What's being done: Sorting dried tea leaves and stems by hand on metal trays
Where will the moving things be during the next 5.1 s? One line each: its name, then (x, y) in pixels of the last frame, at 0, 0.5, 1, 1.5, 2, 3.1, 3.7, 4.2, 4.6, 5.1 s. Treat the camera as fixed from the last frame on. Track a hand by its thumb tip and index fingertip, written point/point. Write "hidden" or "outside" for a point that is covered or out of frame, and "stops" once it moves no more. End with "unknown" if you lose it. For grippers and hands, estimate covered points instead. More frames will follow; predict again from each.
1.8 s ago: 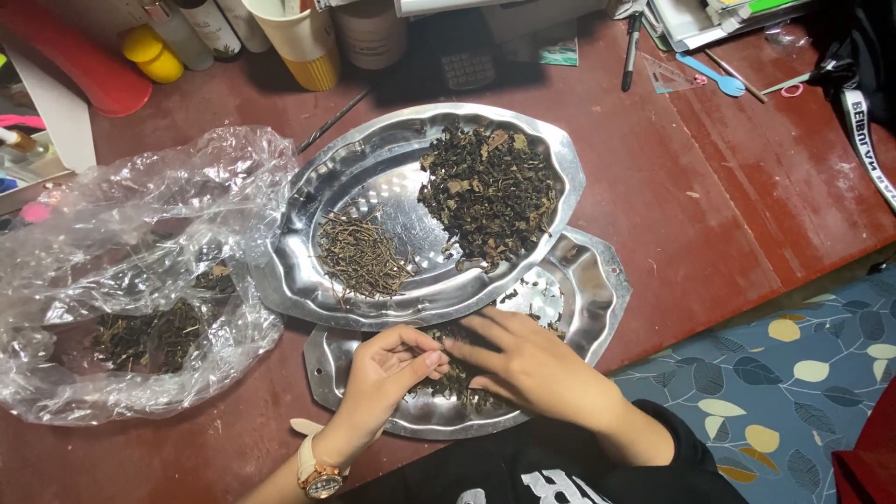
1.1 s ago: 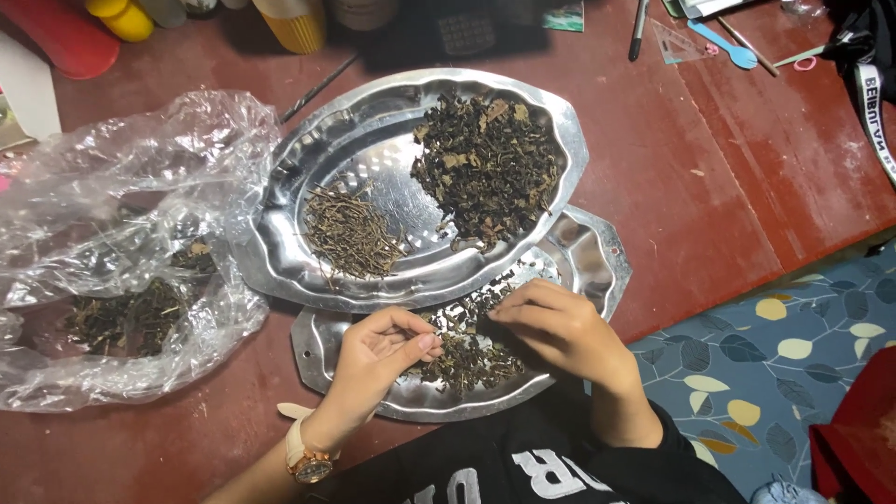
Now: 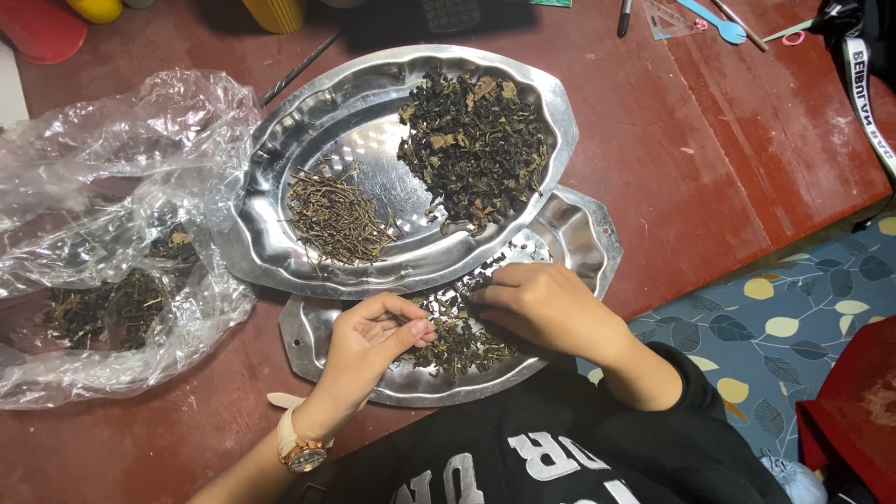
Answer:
pinch of dark dried tea leaves: hidden (489, 319) (466, 338) (463, 341) hidden hidden hidden hidden hidden hidden
left hand: (427, 325)/(426, 315) (426, 326)/(425, 317) (446, 346)/(446, 329) (445, 349)/(447, 341) (444, 350)/(447, 343) (448, 348)/(434, 317) (448, 330)/(446, 319) (423, 325)/(433, 313) (440, 338)/(434, 319) (441, 330)/(440, 329)
right hand: (483, 312)/(483, 305) (499, 322)/(493, 309) (475, 339)/(465, 331) (479, 344)/(466, 329) (523, 191)/(523, 138) (477, 325)/(472, 310) (490, 336)/(483, 310) (504, 312)/(489, 302) (471, 341)/(469, 319) (463, 329)/(455, 323)

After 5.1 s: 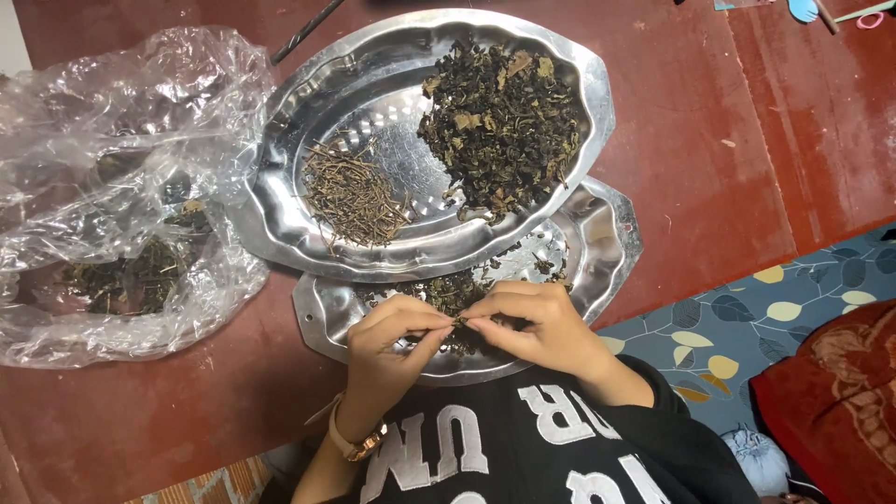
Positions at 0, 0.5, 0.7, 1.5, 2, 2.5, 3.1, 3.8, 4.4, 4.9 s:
small dried tea leaf: (459, 322) (482, 311) (491, 302) (540, 122) hidden hidden hidden hidden hidden hidden
small bunch of dried tea leaves and stems: hidden hidden hidden hidden hidden hidden (451, 333) (449, 335) (448, 331) (430, 330)
left hand: (449, 323)/(449, 323) (366, 287)/(373, 291) (350, 267)/(360, 253) (468, 337)/(483, 318) (468, 349)/(470, 335) (452, 334)/(448, 316) (447, 321)/(465, 314) (442, 322)/(456, 310) (443, 314)/(468, 305) (430, 305)/(463, 301)
right hand: (471, 325)/(464, 317) (490, 316)/(483, 309) (498, 301)/(494, 304) (545, 126)/(549, 125) (535, 274)/(493, 240) (459, 338)/(456, 332) (511, 168)/(503, 146) (465, 331)/(453, 320) (483, 276)/(481, 259) (456, 314)/(448, 308)

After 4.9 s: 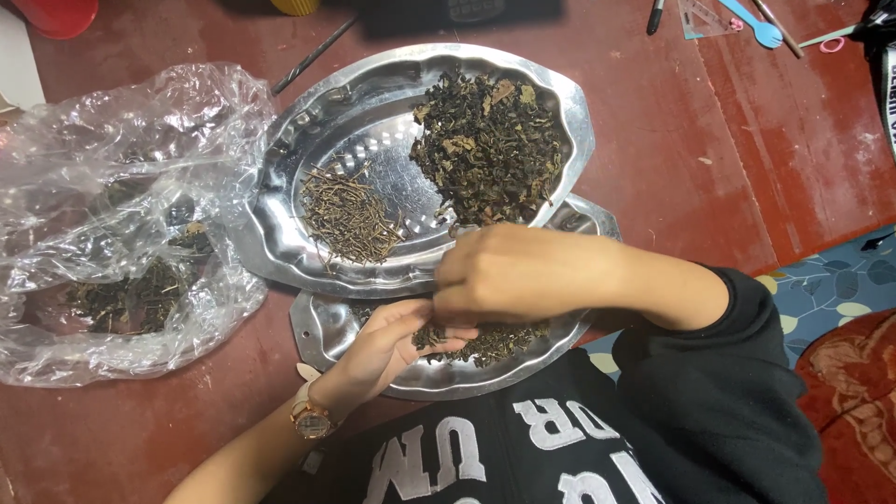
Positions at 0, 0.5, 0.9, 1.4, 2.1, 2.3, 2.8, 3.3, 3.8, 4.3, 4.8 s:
left hand: (429, 311)/(461, 308) (424, 306)/(458, 304) (422, 306)/(457, 303) (426, 300)/(465, 308) (407, 293)/(453, 294) (407, 293)/(455, 295) (413, 286)/(470, 297) (417, 291)/(476, 305) (420, 297)/(473, 312) (421, 292)/(477, 308) (419, 289)/(481, 306)
right hand: (454, 317)/(446, 312) (436, 346)/(433, 335) (454, 313)/(448, 312) (513, 155)/(521, 131) (431, 349)/(425, 345) (426, 354)/(423, 345) (460, 337)/(458, 325) (442, 346)/(448, 335) (439, 354)/(439, 332) (454, 336)/(463, 338) (500, 272)/(503, 259)

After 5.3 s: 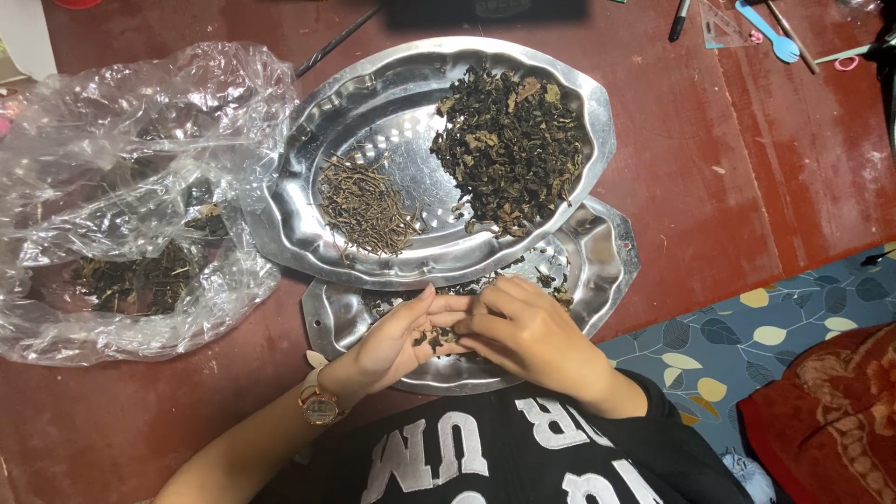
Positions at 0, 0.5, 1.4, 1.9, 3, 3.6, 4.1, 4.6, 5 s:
left hand: (431, 284)/(484, 303) (432, 287)/(479, 302) (426, 283)/(478, 300) (428, 285)/(477, 296) (414, 285)/(468, 300) (438, 298)/(467, 313) (427, 288)/(460, 314) (451, 307)/(468, 330) (458, 311)/(470, 331)
right hand: (462, 335)/(471, 333) (463, 335)/(470, 331) (455, 337)/(462, 333) (448, 336)/(458, 332) (434, 331)/(442, 332) (439, 333)/(449, 327) (434, 338)/(437, 337) (462, 311)/(468, 314) (471, 302)/(476, 307)

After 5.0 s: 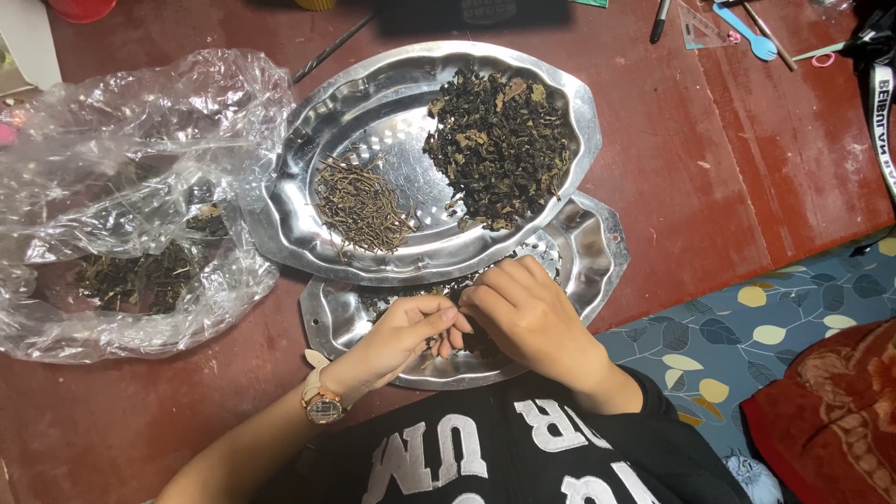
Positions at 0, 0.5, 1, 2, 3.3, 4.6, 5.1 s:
left hand: (456, 308)/(467, 328) (455, 315)/(464, 333) (440, 300)/(458, 314) (416, 281)/(471, 283) (414, 280)/(475, 285) (457, 333)/(484, 315) (441, 317)/(466, 301)
right hand: (467, 297)/(472, 302) (457, 301)/(473, 301) (463, 286)/(481, 290) (463, 313)/(462, 311) (482, 273)/(480, 262) (493, 338)/(501, 299) (502, 322)/(489, 301)

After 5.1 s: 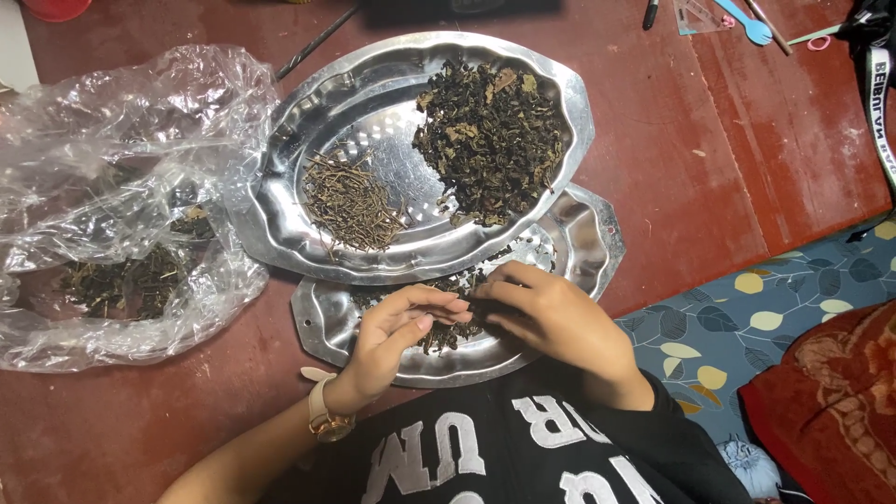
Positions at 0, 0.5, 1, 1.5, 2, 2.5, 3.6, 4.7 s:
handful of dried tea leaves and stems: (469, 319) (479, 313) (487, 305) (451, 319) (417, 332) stops
left hand: (429, 317)/(455, 300) (422, 310)/(449, 297) (418, 295)/(465, 295) (408, 281)/(464, 293) (421, 284)/(466, 295) (422, 284)/(473, 297) (417, 284)/(466, 296) (415, 283)/(465, 295)
right hand: (492, 319)/(479, 299) (489, 335)/(480, 284) (502, 309)/(498, 297) (432, 344)/(416, 335) (468, 328)/(450, 320) (467, 297)/(461, 291) (445, 321)/(449, 320) (441, 318)/(446, 318)

